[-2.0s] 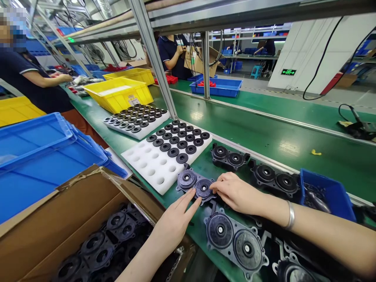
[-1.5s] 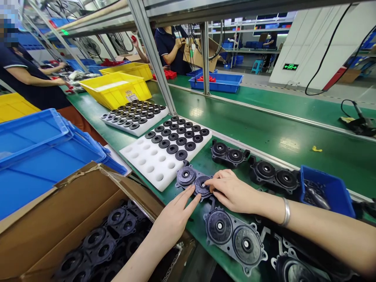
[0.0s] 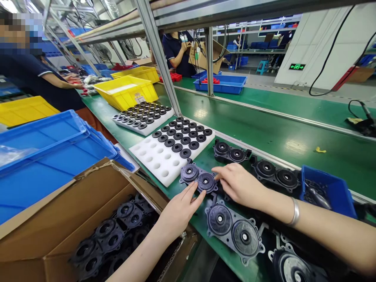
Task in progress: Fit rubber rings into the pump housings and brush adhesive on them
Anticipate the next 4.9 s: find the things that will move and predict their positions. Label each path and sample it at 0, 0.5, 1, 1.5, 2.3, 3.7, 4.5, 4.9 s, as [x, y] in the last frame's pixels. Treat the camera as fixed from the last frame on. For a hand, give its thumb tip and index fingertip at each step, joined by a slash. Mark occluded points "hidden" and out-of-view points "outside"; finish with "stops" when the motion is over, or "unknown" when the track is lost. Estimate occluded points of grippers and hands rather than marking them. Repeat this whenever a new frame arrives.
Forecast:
thin black rubber ring: hidden [188, 198] [188, 188] [189, 193] [185, 172] [187, 172] stops
left hand: [189, 201]/[205, 193] [187, 183]/[195, 176] [182, 189]/[186, 191] [186, 191]/[187, 193] [179, 173]/[180, 177] [183, 174]/[183, 170] stops
right hand: [222, 181]/[211, 174] [192, 203]/[196, 203] [193, 193]/[198, 197] [192, 196]/[197, 200] [192, 167]/[195, 172] [193, 166]/[194, 169] [196, 163]/[188, 164] [196, 165]/[186, 166]

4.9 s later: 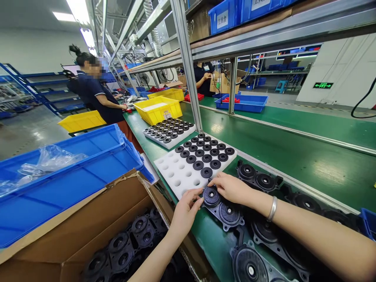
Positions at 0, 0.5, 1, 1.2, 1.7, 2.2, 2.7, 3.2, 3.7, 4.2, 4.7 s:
left hand: [204, 198]/[205, 190] [203, 198]/[207, 192] [205, 202]/[208, 191] [206, 202]/[208, 192] [209, 203]/[207, 193] stops
right hand: [219, 187]/[208, 187] [220, 189]/[206, 187] [227, 193]/[216, 192] [229, 197]/[220, 197] [227, 210]/[223, 211] [220, 184]/[217, 187] [218, 187]/[219, 192] [217, 188]/[217, 190] [217, 187]/[220, 189] [218, 187]/[222, 191] [217, 186]/[221, 191]

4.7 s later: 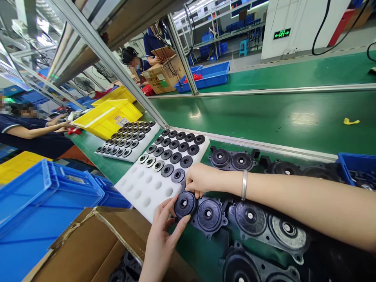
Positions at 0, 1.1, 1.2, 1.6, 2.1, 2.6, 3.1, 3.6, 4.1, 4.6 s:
left hand: [185, 215]/[179, 196] [184, 215]/[178, 196] [184, 215]/[178, 196] [185, 215]/[178, 197] [184, 215]/[178, 197] [184, 215]/[176, 196] [186, 214]/[187, 193] stops
right hand: [189, 190]/[193, 196] [192, 190]/[194, 198] [193, 191]/[195, 197] [194, 190]/[194, 196] [189, 190]/[190, 196] [190, 190]/[190, 196] [194, 193]/[191, 198] [195, 194]/[191, 197] [196, 194]/[194, 197] [192, 189]/[190, 196]

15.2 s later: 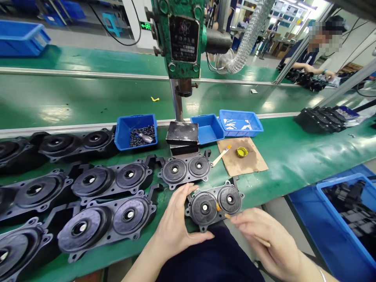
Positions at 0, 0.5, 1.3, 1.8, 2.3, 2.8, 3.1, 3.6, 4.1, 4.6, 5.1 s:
black twin-chamber pump housing: [216, 204] [214, 206] [215, 204] [210, 207] [205, 207] [211, 201] [216, 204] stops
wooden-handled glue brush: [236, 223] [199, 255] [229, 220] [205, 207] [198, 213] [194, 229] [256, 177] [237, 209] [238, 221] [261, 212] [250, 190]
left hand: [211, 231]/[188, 185] [210, 235]/[185, 186] [210, 232]/[186, 185] [211, 236]/[182, 187] [210, 238]/[180, 189] [205, 225]/[187, 187] [206, 224]/[193, 185] [207, 226]/[190, 185] stops
right hand: [249, 235]/[238, 232] outside [247, 249]/[231, 239] [210, 229]/[196, 226] [203, 226]/[194, 229] [198, 248]/[193, 247] [262, 189]/[257, 189] [244, 224]/[234, 222] [254, 245]/[244, 244] [273, 231]/[262, 231] [252, 196]/[248, 190]

